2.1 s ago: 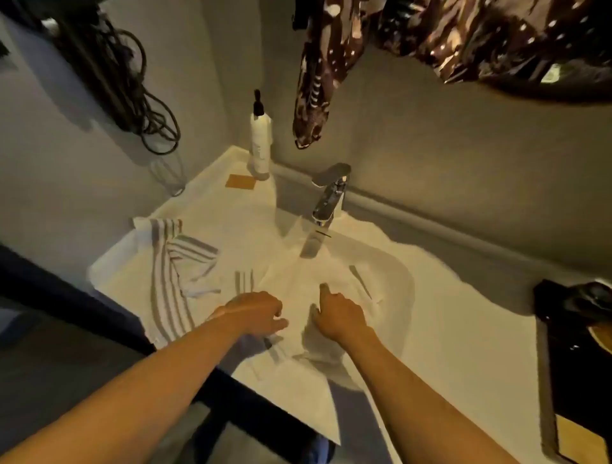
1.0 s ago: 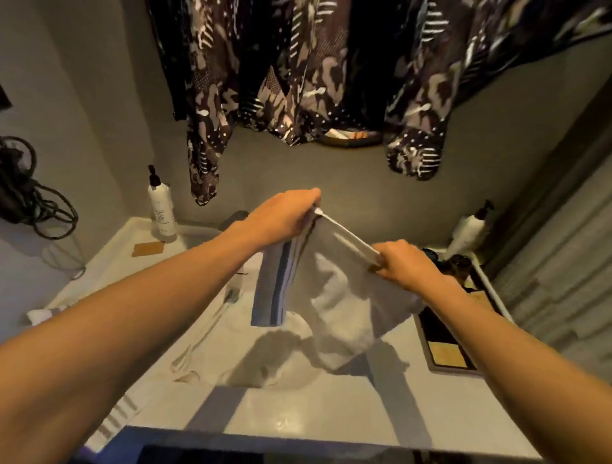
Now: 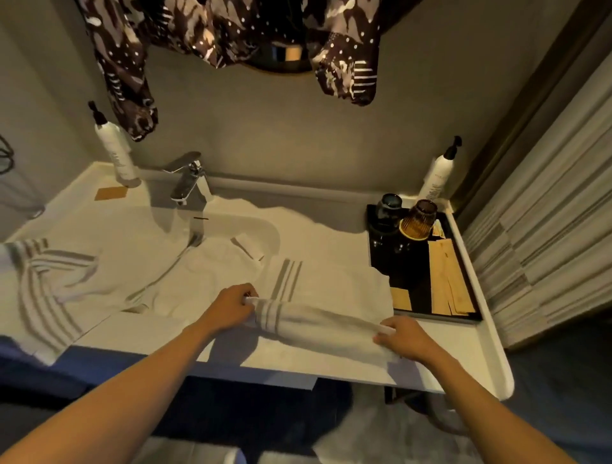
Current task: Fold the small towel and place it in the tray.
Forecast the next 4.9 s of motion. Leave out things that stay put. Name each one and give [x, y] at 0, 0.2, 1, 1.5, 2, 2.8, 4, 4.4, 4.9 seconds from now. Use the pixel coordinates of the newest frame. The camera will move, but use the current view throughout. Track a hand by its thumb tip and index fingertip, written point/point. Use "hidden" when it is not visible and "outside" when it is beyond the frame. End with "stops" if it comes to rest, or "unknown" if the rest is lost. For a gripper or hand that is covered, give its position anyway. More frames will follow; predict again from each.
small white striped towel: [327, 311] [327, 302] [325, 307] [364, 308] [337, 310] [330, 310] [301, 308] [307, 290] [326, 266]
left hand: [247, 308]/[252, 309] [254, 269]/[259, 266] [325, 304]/[334, 287] [336, 313]/[341, 300] [318, 281]/[316, 296] [306, 326]/[326, 306] [294, 282]/[276, 287] [293, 255]/[281, 267] [326, 226]/[329, 231]
right hand: [376, 339]/[383, 345] [382, 292]/[386, 296] [374, 278]/[382, 283] [415, 274]/[437, 269] [324, 253]/[335, 268] [354, 297]/[360, 302] [294, 305]/[311, 293] [305, 274]/[314, 269] [333, 234]/[352, 237]

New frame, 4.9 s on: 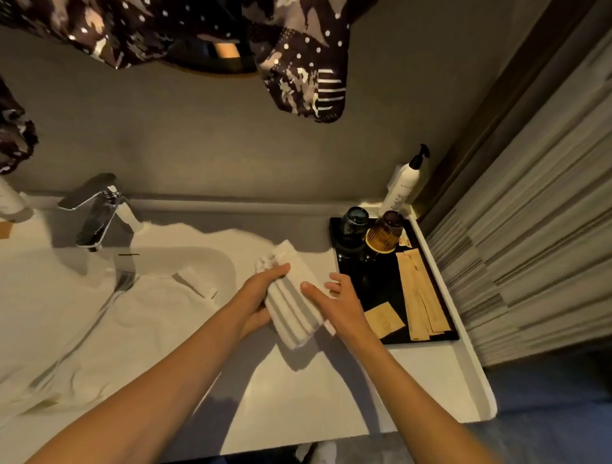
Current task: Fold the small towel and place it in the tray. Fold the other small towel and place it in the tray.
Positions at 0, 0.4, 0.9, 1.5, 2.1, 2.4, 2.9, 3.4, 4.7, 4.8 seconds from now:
small white striped towel: [292, 297] [364, 285] [366, 256] [369, 260] stops
small white striped towel: [124, 340] [124, 340] [124, 340] [124, 340] [145, 340] [147, 326] [185, 219] [290, 329] [267, 340] [269, 341]
left hand: [292, 269]/[295, 271] [350, 272]/[336, 272] [368, 281]/[370, 264] [311, 269]/[310, 263] [133, 394]/[127, 374] [118, 353]/[122, 353] [137, 175]/[121, 188] [209, 359]/[218, 363] [227, 330]/[217, 340] [232, 334]/[223, 343]
right hand: [303, 281]/[323, 274] [382, 283]/[387, 277] [384, 271]/[379, 260] [321, 255]/[312, 249] [180, 317]/[195, 303] [170, 304]/[184, 305] [251, 167]/[253, 170] [328, 366]/[334, 366] [304, 308]/[323, 301] [305, 317]/[314, 311]

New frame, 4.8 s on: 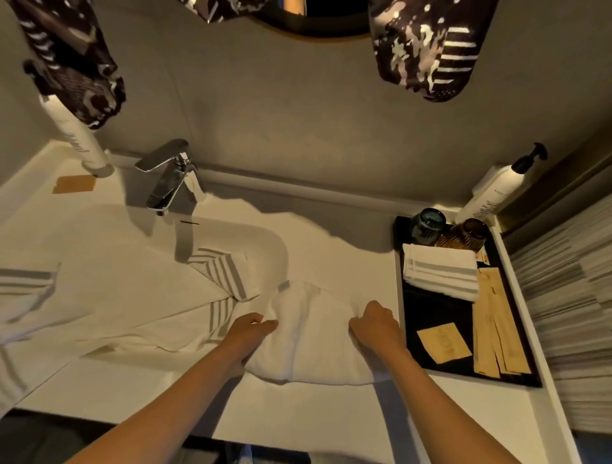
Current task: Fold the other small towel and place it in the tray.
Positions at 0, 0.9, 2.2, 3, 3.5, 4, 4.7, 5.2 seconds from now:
small white striped towel: [314, 337] [350, 378] [353, 381] [339, 389] [335, 396] [348, 392] [365, 391] [463, 307]
left hand: [280, 322]/[270, 330] [289, 319]/[289, 314] [359, 407]/[364, 392] [322, 384]/[322, 360] outside/[320, 409] [322, 368]/[308, 356] [343, 375]/[334, 373] [430, 290]/[417, 269]
right hand: [357, 320]/[368, 316] [320, 313]/[326, 317] [412, 398]/[425, 398] [354, 377]/[344, 369] outside/[346, 402] [374, 386]/[387, 404] [393, 409]/[396, 390] [478, 310]/[493, 301]

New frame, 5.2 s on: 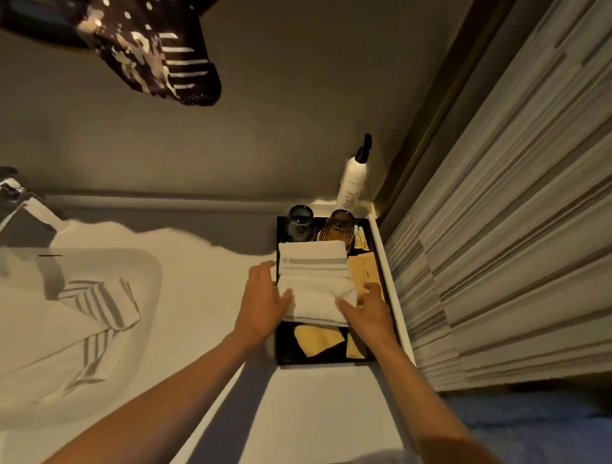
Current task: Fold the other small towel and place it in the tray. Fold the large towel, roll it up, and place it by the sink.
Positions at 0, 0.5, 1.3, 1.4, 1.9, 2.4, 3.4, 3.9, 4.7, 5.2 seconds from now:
small white striped towel: [318, 298] [317, 301] [334, 298] stops
large white striped towel: [43, 330] [43, 330] [45, 336] [53, 341] [62, 349] [137, 316] [277, 289] [267, 333] [259, 331] [231, 321]
left hand: [290, 287]/[278, 268] [308, 321]/[316, 297] outside outside outside [14, 331]/outside [117, 374]/[139, 357] [228, 409]/[222, 398] [180, 342]/[201, 361] [58, 376]/[64, 354]
right hand: [337, 298]/[357, 286] [335, 322]/[330, 309] [66, 341]/[71, 332] [62, 343]/[71, 334] [62, 275]/[71, 287] [1, 216]/outside [404, 365]/[405, 391] [387, 363]/[389, 377] [199, 225]/[205, 235] [107, 357]/[108, 371]

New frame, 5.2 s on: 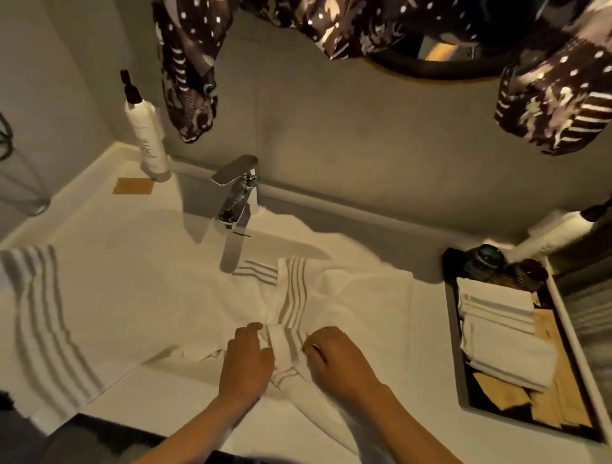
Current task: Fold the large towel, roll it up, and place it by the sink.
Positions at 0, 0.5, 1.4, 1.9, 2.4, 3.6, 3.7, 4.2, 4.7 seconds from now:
large white striped towel: [344, 330] [361, 346] [387, 403] [377, 370] [377, 357] [431, 409] [449, 409] [427, 404] [393, 398]
left hand: [263, 351]/[263, 330] [310, 376]/[313, 368] [299, 347]/[300, 355] [318, 310]/[326, 317] [333, 296]/[339, 307] [421, 398]/[423, 362] [438, 397]/[439, 361] [391, 345]/[410, 373] [354, 379]/[362, 368]
right hand: [318, 349]/[319, 363] [400, 332]/[407, 329] [378, 380]/[385, 390] [352, 289]/[356, 295] [364, 279]/[361, 283] [512, 360]/[511, 370] [530, 359]/[528, 366] [440, 346]/[445, 346] [419, 423]/[427, 408]

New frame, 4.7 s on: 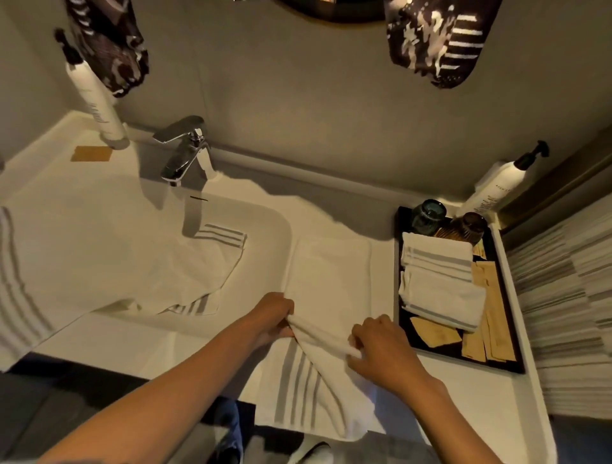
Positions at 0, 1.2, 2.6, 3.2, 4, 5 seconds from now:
large white striped towel: [323, 335] [331, 316] [329, 322] [328, 354] [335, 298] [337, 304]
left hand: [288, 320]/[297, 310] [326, 304]/[324, 273] [283, 420]/[309, 352] [294, 389]/[298, 373] [327, 311]/[336, 291] [320, 327]/[326, 315]
right hand: [343, 354]/[355, 344] [336, 264]/[351, 244] [314, 429]/[324, 361] [358, 416]/[351, 405] [337, 302]/[335, 280] [351, 347]/[347, 318]

